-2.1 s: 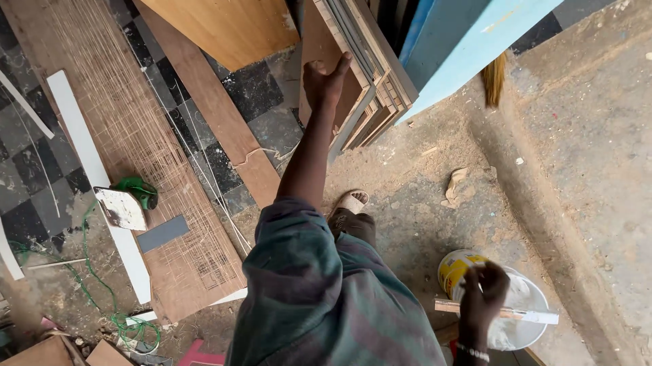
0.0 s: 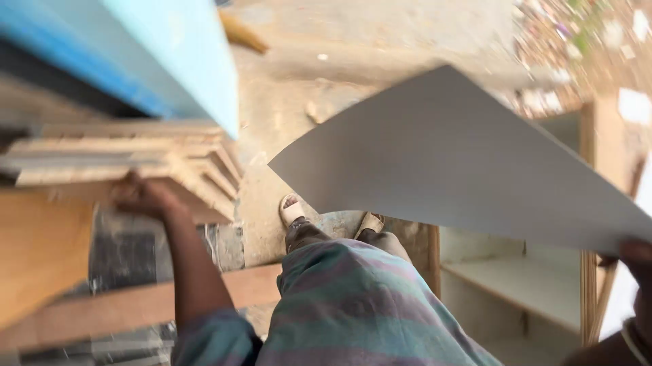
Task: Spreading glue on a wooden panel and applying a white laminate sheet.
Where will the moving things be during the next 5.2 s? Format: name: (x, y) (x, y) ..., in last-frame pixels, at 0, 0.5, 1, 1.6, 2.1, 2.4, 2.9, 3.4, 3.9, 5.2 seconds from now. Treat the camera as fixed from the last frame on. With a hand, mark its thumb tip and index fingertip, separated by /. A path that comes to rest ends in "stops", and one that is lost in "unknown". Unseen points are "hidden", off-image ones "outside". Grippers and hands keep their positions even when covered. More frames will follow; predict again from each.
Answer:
white laminate sheet: (458, 168) (467, 146) (456, 150) (472, 146) (582, 206) (569, 307) (622, 329) outside outside (643, 273)
left hand: (136, 169)/(123, 180) (447, 146)/(434, 149) (476, 117)/(495, 118) (480, 107)/(497, 108) (539, 83)/(561, 107) (551, 132)/(539, 111) (625, 133)/(636, 119) outside (650, 128)/(649, 121) (628, 157)/(638, 158)
right hand: (622, 233)/(615, 241) outside (502, 242)/(515, 198) (454, 319)/(473, 294) outside outside outside outside outside (593, 312)/(612, 315)

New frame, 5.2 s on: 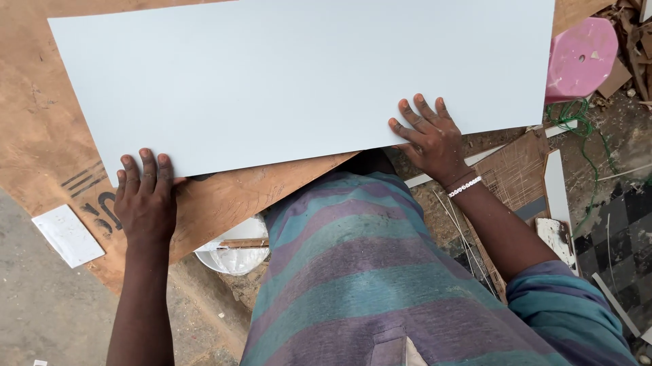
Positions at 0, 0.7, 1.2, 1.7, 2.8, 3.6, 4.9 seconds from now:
white laminate sheet: (311, 81) (313, 100) (304, 91) (315, 79) (331, 84) (327, 84) (217, 119)
left hand: (182, 180)/(164, 161) (263, 91)/(220, 55) (45, 131)/(38, 134) (67, 103)/(64, 107) (213, 71)/(163, 39) (171, 99)/(123, 88) (95, 172)/(86, 172)
right hand: (399, 145)/(393, 123) (351, 86)/(385, 43) (491, 43)/(515, 30) (516, 43)/(523, 50) (465, 52)/(510, 11) (361, 71)/(378, 13) (251, 127)/(245, 76)

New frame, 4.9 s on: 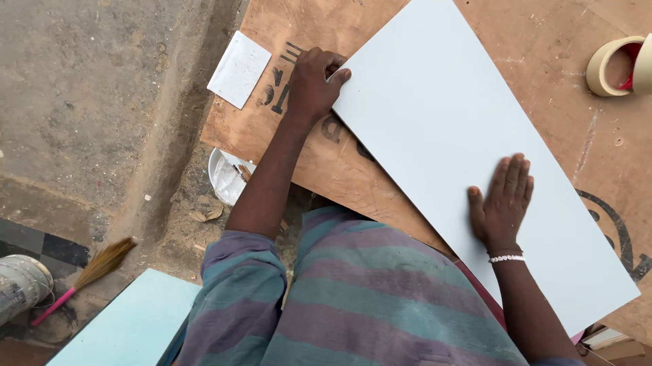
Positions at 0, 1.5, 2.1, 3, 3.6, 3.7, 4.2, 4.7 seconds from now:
white laminate sheet: (479, 163) (491, 195) (487, 205) (480, 194) (482, 209) (490, 204) (472, 195) (469, 206)
left hand: (347, 71)/(339, 61) (322, 103)/(330, 97) (447, 143)/(448, 92) (360, 10)/outside (459, 96)/(461, 39) (400, 26)/outside outside (347, 1)/outside
right hand: (473, 184)/(510, 157) (372, 49)/(405, 7) (514, 231)/(553, 244) (539, 321)/(552, 333) (560, 254)/(601, 265) (574, 254)/(613, 269) (357, 41)/outside (427, 124)/(468, 97)

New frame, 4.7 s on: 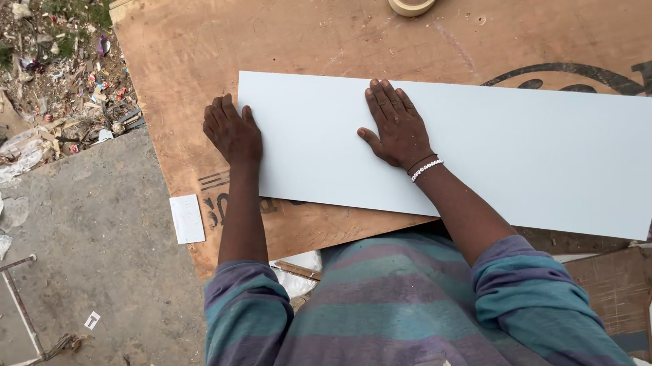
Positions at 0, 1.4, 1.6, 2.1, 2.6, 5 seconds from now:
white laminate sheet: (448, 153) (581, 162) (501, 142) (459, 162) (370, 158) hidden
left hand: (248, 107)/(233, 99) outside (472, 122)/(457, 89) (264, 141)/(253, 148) (240, 151)/(235, 154) (209, 173)/(229, 162)
right hand: (359, 128)/(369, 87) outside (640, 207)/outside (623, 196)/(638, 203) (271, 162)/(270, 125) unknown

